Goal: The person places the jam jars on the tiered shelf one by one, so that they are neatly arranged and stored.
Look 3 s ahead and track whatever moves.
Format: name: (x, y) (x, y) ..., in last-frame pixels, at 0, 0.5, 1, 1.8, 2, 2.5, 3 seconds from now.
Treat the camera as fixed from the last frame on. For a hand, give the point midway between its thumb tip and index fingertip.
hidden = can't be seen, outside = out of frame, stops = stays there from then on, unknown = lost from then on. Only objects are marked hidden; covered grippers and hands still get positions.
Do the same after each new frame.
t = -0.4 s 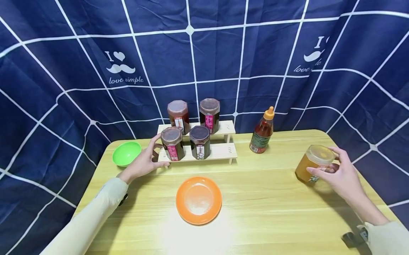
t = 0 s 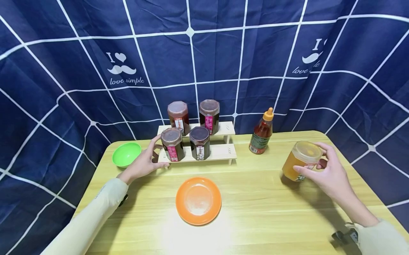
yellow jam jar: (302, 161) (280, 152) (255, 147) (229, 142) (227, 141) (222, 140) (220, 141)
right hand: (311, 156) (289, 147) (264, 140) (236, 137) (233, 136) (228, 135) (226, 137)

